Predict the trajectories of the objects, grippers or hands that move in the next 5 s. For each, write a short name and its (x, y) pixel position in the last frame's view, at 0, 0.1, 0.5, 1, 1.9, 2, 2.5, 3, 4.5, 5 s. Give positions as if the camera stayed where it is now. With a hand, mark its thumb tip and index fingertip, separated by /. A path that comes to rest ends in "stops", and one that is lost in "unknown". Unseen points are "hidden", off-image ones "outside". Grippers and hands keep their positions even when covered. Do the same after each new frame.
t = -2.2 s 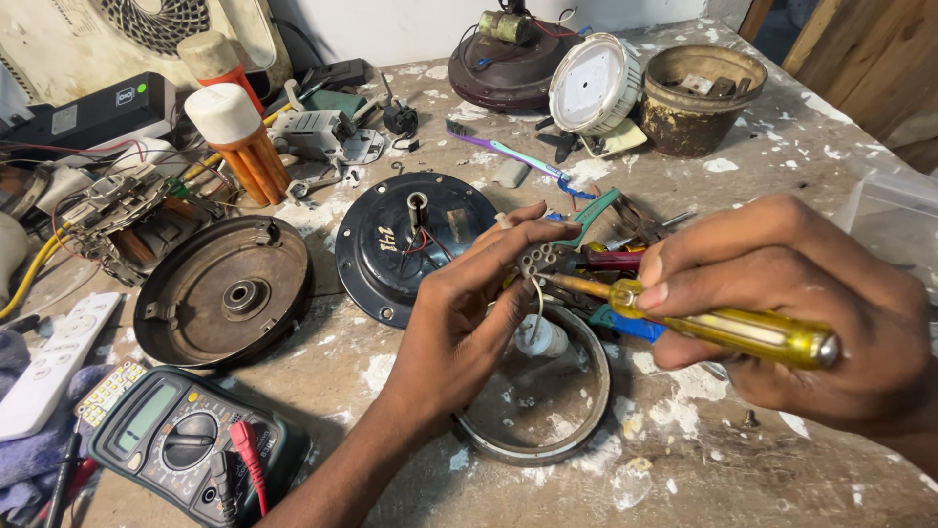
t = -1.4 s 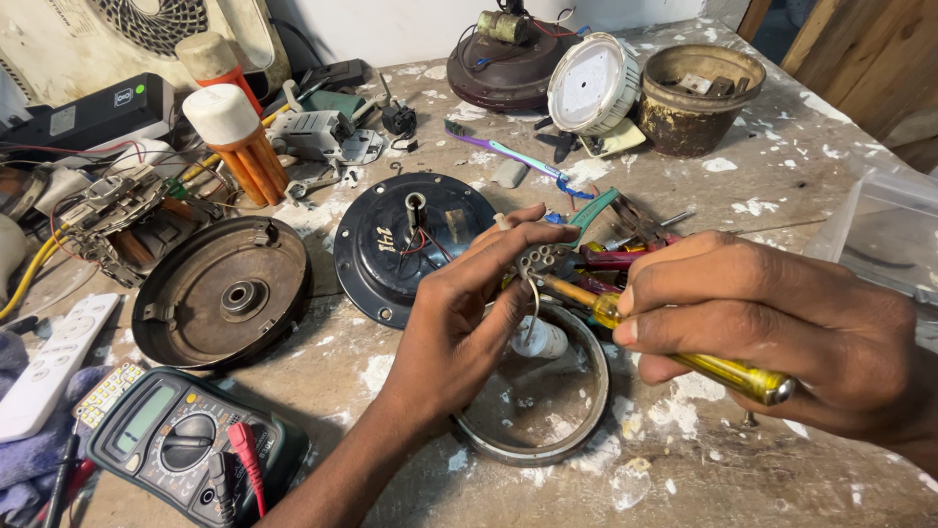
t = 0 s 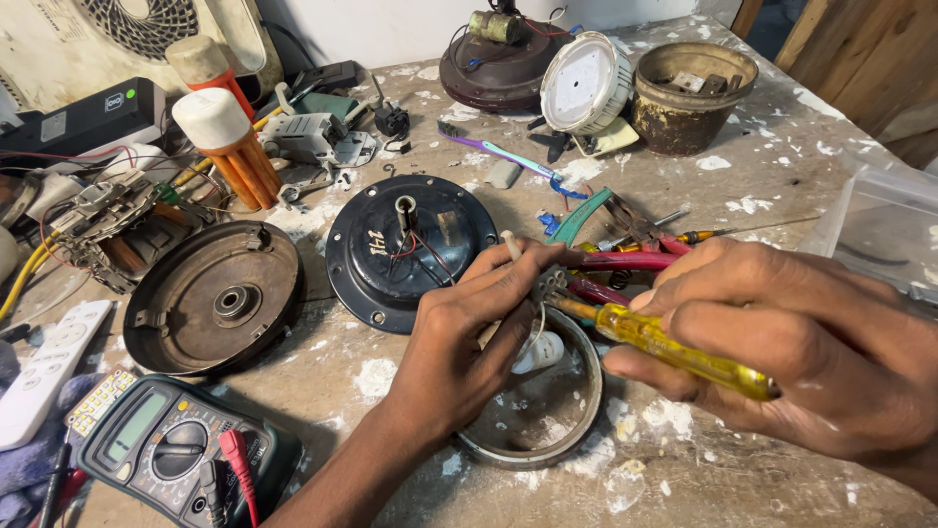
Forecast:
yellow-handled screwdriver: (660, 342) (659, 339) (758, 356) (604, 337) (596, 343) (603, 324) (633, 291) (605, 339) (657, 312) (651, 307)
plastic terminal block with bracket: (550, 282) (549, 280) (544, 275) (530, 263) (508, 252) (499, 238) (497, 233) (510, 241) (556, 272) (552, 283)
white cylindrical capacitor: (539, 352) (539, 351) (537, 347) (530, 338) (544, 348) (563, 328) (611, 291) (561, 335) (541, 363) (544, 368)
left hand: (532, 311)/(563, 247) (532, 309)/(563, 246) (525, 303)/(560, 239) (526, 293)/(535, 224) (517, 284)/(519, 213) (503, 272)/(503, 207) (496, 265)/(483, 202) (514, 273)/(515, 208) (545, 299)/(569, 242) (541, 308)/(568, 265)
right hand: (616, 365)/(677, 314) (622, 358)/(689, 312) (686, 355)/(747, 311) (553, 359)/(567, 299) (554, 383)/(556, 328) (568, 361)/(578, 311) (591, 314)/(628, 275) (549, 369)/(574, 316) (580, 309)/(592, 285) (575, 309)/(587, 286)

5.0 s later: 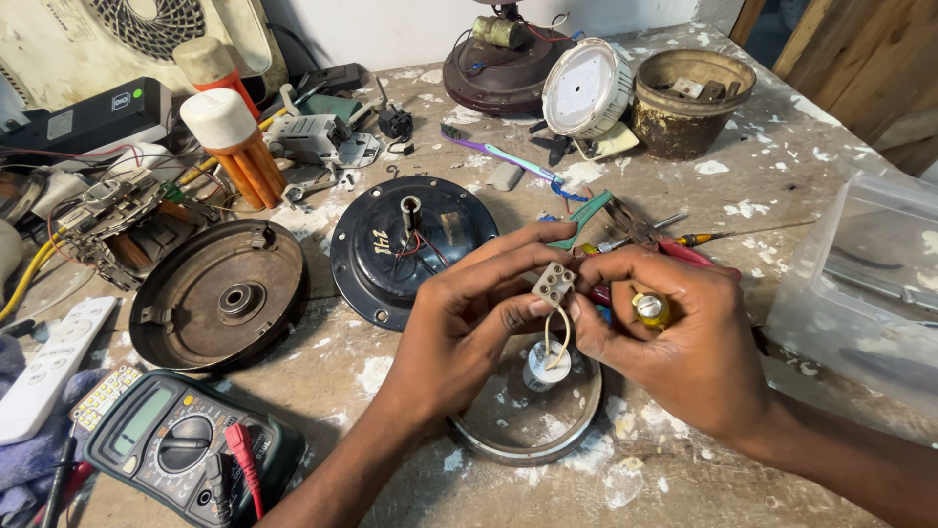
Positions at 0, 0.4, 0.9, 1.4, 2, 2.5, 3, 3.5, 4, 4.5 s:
yellow-handled screwdriver: (651, 308) (667, 281) (681, 238) (743, 270) (674, 324) (653, 339) (649, 322) (604, 311) (629, 318) (688, 258)
plastic terminal block with bracket: (554, 283) (540, 268) (537, 271) (535, 264) (534, 261) (527, 264) (524, 277) (518, 279) (522, 284) (516, 267)
left hand: (543, 308)/(569, 266) (529, 293)/(551, 243) (542, 308)/(557, 244) (543, 300)/(553, 229) (540, 298)/(549, 228) (537, 297)/(542, 233) (534, 314)/(535, 248) (526, 312)/(527, 251) (531, 316)/(532, 254) (532, 301)/(533, 238)
right hand: (576, 309)/(588, 287) (599, 288)/(601, 270) (635, 247)/(623, 232) (765, 279)/(772, 235) (666, 379)/(679, 304) (626, 378)/(655, 317) (667, 376)/(641, 321) (680, 366)/(629, 308) (639, 355)/(641, 296) (674, 268)/(658, 240)

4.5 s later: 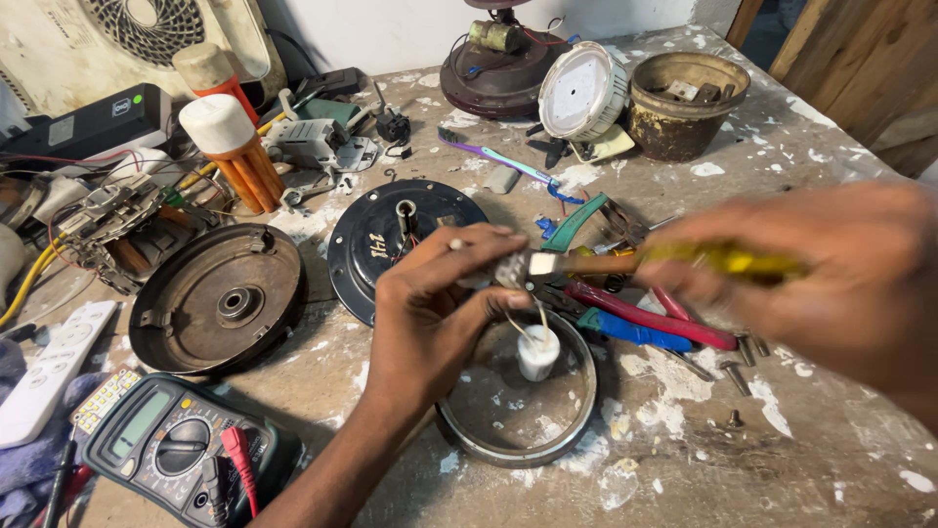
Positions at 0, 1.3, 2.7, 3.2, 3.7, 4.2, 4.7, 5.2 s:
yellow-handled screwdriver: (682, 260) (604, 255) hidden hidden hidden hidden hidden (546, 189)
plastic terminal block with bracket: (511, 270) (453, 215) (406, 199) (395, 195) (406, 220) (403, 221) (417, 215) (420, 189)
white cylindrical capacitor: (536, 352) (555, 278) (504, 207) (510, 209) (510, 228) (508, 228) (505, 227) (497, 184)
left hand: (528, 303)/(528, 241) (464, 248)/(455, 202) (382, 183)/(397, 164) (365, 183)/(397, 174) (373, 215)/(403, 197) (419, 235)/(435, 188) (435, 235)/(438, 191) (440, 206)/(435, 165)
right hand: (668, 270)/(652, 243) (558, 310)/(561, 254) (508, 208)/(497, 215) (521, 204)/(502, 219) (521, 219)/(502, 231) (520, 218)/(498, 228) (516, 217)/(494, 230) (508, 194)/(500, 187)

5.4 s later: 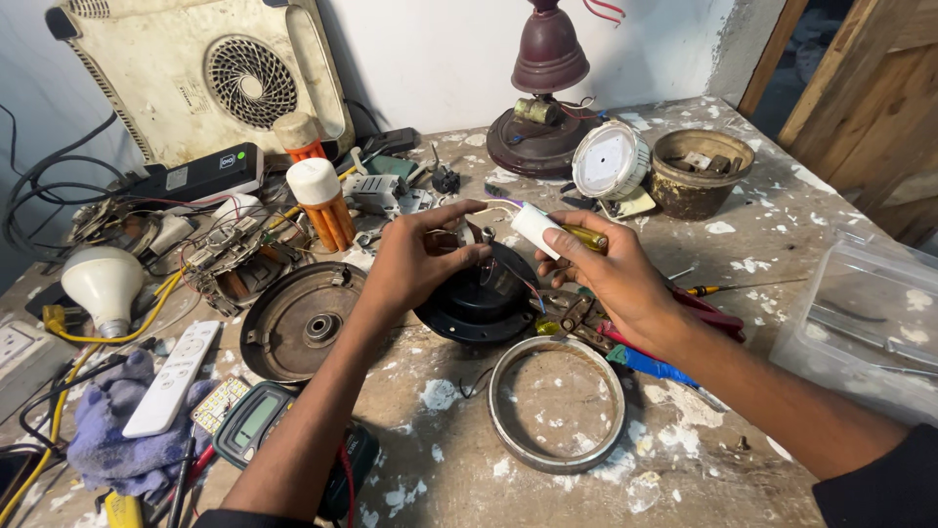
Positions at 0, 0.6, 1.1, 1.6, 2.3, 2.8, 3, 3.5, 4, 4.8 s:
yellow-handled screwdriver: (583, 236) (575, 249) (591, 230) hidden hidden (587, 347) (587, 359) (584, 278) (515, 261) (534, 242)
plastic terminal block with bracket: (469, 235) (449, 266) (450, 263) (427, 254) (462, 293) (472, 346) (490, 344) (476, 302) (474, 296) (485, 301)
white cylindrical capacitor: (538, 230) (531, 247) (538, 226) (515, 227) (522, 232) (560, 390) (558, 402) (514, 375) (524, 371) (516, 383)
round black fan motor: (476, 292) (459, 278) stops
left hand: (481, 256)/(479, 212) (471, 302)/(451, 210) (474, 296)/(457, 226) (409, 235)/(448, 244) (470, 351)/(482, 260) (454, 396)/(497, 337) (483, 366)/(499, 308) (458, 308)/(469, 286) (458, 303)/(469, 285) (469, 297)/(472, 281)
right hand: (551, 237)/(542, 228) (544, 253)/(534, 242) (565, 226)/(551, 219) (534, 216)/(523, 221) (542, 207)/(524, 222) (580, 416)/(581, 378) (571, 416)/(577, 390) (562, 295)/(544, 281) (498, 311)/(486, 273) (517, 276)/(504, 262)

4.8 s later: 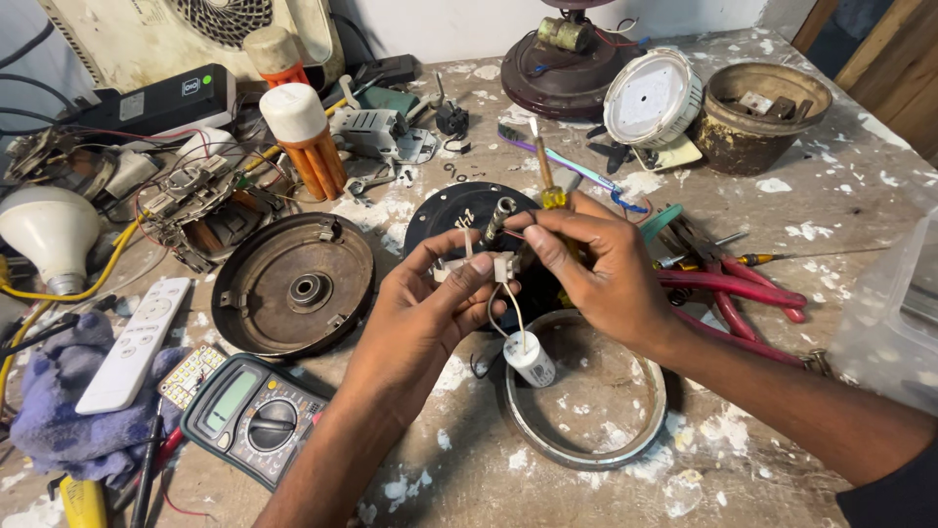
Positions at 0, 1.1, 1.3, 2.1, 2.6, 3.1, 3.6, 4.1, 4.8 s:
yellow-handled screwdriver: (554, 198) (567, 222) (567, 223) (567, 229) (566, 228) (564, 234) (565, 230) (566, 232) (631, 200)
plastic terminal block with bracket: (498, 267) (507, 275) (505, 277) (500, 296) (508, 338) (508, 521) stops
white cylindrical capacitor: (529, 359) (550, 352) (547, 352) (547, 370) (559, 382) (554, 396) stops
left hand: (479, 261)/(481, 242) (497, 298)/(504, 270) (482, 301)/(488, 278) (496, 320)/(506, 282) (492, 298)/(515, 311) (523, 298)/(527, 244) (496, 261)/(502, 243) (521, 274)/(527, 243) (544, 263)/(549, 249)
right hand: (532, 237)/(518, 220) (545, 266)/(537, 246) (545, 266)/(539, 245) (547, 269)/(539, 247) (541, 271)/(537, 248) (548, 273)/(546, 251) (543, 268)/(545, 249) (544, 265)/(541, 244) (610, 203)/(614, 169)

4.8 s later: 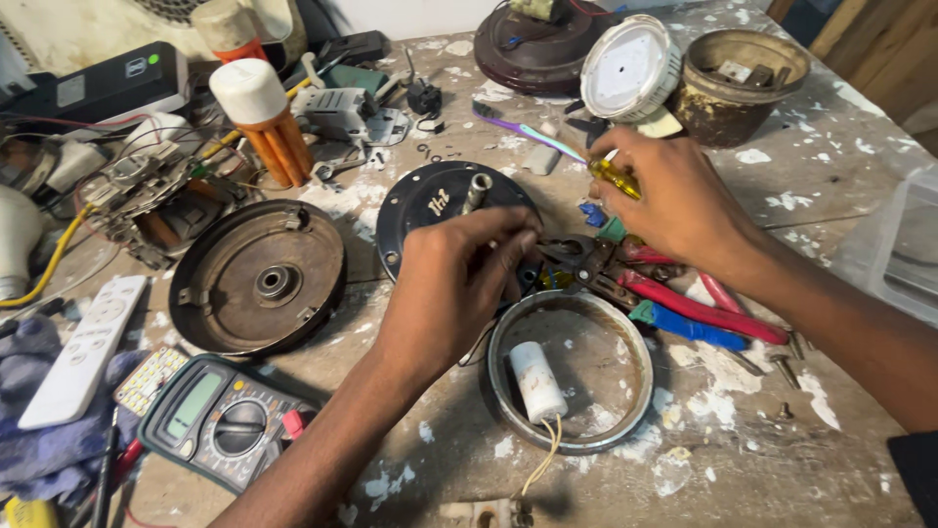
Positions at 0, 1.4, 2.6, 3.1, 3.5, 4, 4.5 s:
yellow-handled screwdriver: (611, 175) (582, 188) stops
wire stripper with green and blue handles: (621, 277) (623, 273) (624, 254) (602, 238) (589, 246) stops
left hand: (525, 245)/(529, 230) (500, 224)/(511, 229) (507, 220)/(520, 210) (502, 209)/(515, 208) (510, 209)/(527, 202) (521, 225)/(533, 208) (519, 222)/(533, 214)
right hand: (590, 181)/(593, 146) (666, 308)/(635, 237) (680, 323)/(671, 233) (654, 326)/(637, 190) (641, 339)/(610, 211) (628, 345)/(623, 205) (630, 344)/(619, 205)

